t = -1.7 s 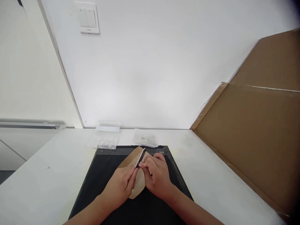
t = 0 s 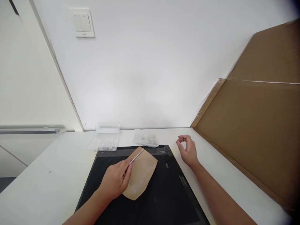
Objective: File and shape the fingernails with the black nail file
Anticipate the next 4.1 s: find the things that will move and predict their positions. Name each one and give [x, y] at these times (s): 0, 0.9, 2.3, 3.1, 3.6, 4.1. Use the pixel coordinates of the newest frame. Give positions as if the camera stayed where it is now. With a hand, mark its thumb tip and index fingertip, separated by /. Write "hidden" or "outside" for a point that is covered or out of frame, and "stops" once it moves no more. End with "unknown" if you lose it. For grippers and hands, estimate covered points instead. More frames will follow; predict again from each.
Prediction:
black nail file: [135, 158] [139, 149] [130, 137] [134, 146] [134, 153] [142, 159]
left hand: [131, 167]/[135, 158] [138, 157]/[134, 171] [132, 145]/[129, 157] [133, 151]/[133, 154] [130, 162]/[135, 155] [135, 169]/[140, 160]
right hand: [179, 142]/[179, 138] [159, 162]/[163, 146] [160, 151]/[161, 151] [158, 151]/[157, 152] [152, 156]/[151, 157] [145, 163]/[146, 163]

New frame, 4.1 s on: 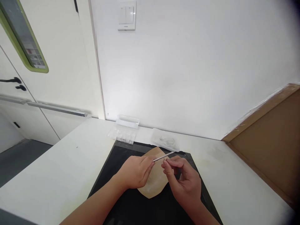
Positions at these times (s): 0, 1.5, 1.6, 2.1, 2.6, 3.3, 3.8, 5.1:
black nail file: [161, 157] [162, 159] [163, 158] [163, 156] [163, 156] [163, 156] [154, 150] [151, 142]
left hand: [152, 165]/[158, 158] [156, 169]/[157, 172] [155, 168]/[156, 170] [154, 169]/[152, 170] [148, 169]/[152, 167] [156, 166]/[156, 168] [155, 158]/[154, 149] [158, 165]/[157, 170]
right hand: [164, 162]/[166, 162] [164, 163]/[164, 168] [165, 161]/[165, 166] [167, 160]/[167, 165] [165, 160]/[166, 164] [165, 160]/[168, 164] [163, 160]/[165, 160] [159, 166]/[160, 169]

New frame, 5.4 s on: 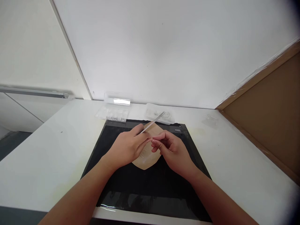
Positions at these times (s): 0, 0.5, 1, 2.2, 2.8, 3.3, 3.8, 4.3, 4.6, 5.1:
black nail file: [151, 124] [153, 126] [149, 120] [143, 115] [146, 119] [151, 125] [150, 121] [139, 114] [145, 120] [149, 122]
left hand: [148, 140]/[150, 140] [145, 140]/[147, 138] [148, 140]/[150, 142] [153, 142]/[154, 140] [148, 143]/[149, 143] [147, 144]/[151, 145] [150, 146]/[154, 148] [148, 135]/[145, 139] [148, 138]/[144, 147] [153, 142]/[151, 145]
right hand: [152, 139]/[154, 142] [152, 140]/[153, 142] [154, 143]/[156, 145] [156, 142]/[156, 143] [153, 143]/[154, 146] [153, 144]/[156, 148] [155, 148]/[160, 151] [157, 145]/[160, 148] [157, 145]/[159, 148] [156, 142]/[157, 145]

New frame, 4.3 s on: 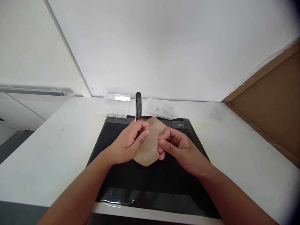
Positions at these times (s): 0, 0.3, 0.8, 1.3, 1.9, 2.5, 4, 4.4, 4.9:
black nail file: [139, 109] [145, 115] [149, 118] [148, 118] [147, 116] [147, 117] [147, 117] stops
left hand: [148, 131]/[146, 136] [148, 134]/[145, 144] [154, 138]/[152, 141] [153, 140]/[152, 140] [154, 139]/[156, 134] [155, 141]/[154, 136] [154, 141]/[153, 142] [152, 142]/[153, 142] [151, 143]/[152, 142]
right hand: [159, 141]/[162, 145] [158, 141]/[161, 145] [158, 138]/[159, 141] [159, 134]/[161, 136] [157, 134]/[159, 135] [156, 136]/[157, 138] [156, 138]/[157, 139] stops

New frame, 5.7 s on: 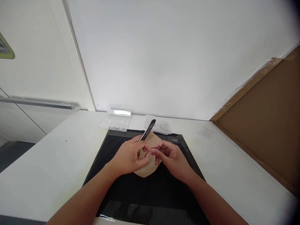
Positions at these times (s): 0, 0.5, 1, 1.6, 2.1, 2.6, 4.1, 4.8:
black nail file: [147, 131] [148, 132] [147, 131] [143, 127] [141, 128] [140, 125] [136, 126] [137, 127]
left hand: [148, 155]/[148, 153] [148, 152]/[147, 153] [146, 152]/[146, 151] [143, 146]/[147, 142] [147, 146]/[145, 147] [148, 142]/[148, 143] [150, 143]/[149, 146] [148, 143]/[147, 146]
right hand: [152, 150]/[152, 151] [152, 150]/[153, 152] [154, 149]/[155, 152] [156, 146]/[157, 149] [156, 145]/[158, 148] [157, 146]/[158, 148] [156, 147]/[157, 149] [155, 148]/[156, 150]

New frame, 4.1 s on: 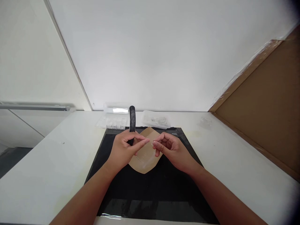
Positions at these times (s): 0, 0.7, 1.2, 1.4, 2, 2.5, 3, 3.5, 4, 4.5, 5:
black nail file: [132, 122] [134, 124] [137, 125] [138, 125] [141, 126] [141, 127] [141, 127] [151, 130] [154, 138] stops
left hand: [148, 139]/[147, 142] [146, 139]/[145, 142] [145, 142]/[146, 144] [146, 143]/[146, 144] [145, 143]/[144, 145] [144, 142]/[145, 145] [144, 141]/[145, 142] [146, 146]/[153, 131] [150, 147]/[153, 147] [151, 147]/[148, 153] [146, 151]/[146, 152]
right hand: [154, 143]/[156, 144] [153, 143]/[155, 145] [153, 144]/[155, 145] [153, 144]/[154, 146] [152, 145]/[154, 146] [152, 145]/[155, 146] [151, 144]/[154, 147] [154, 140]/[156, 136] [156, 140]/[156, 145] [158, 140]/[160, 146] [156, 142]/[158, 151]

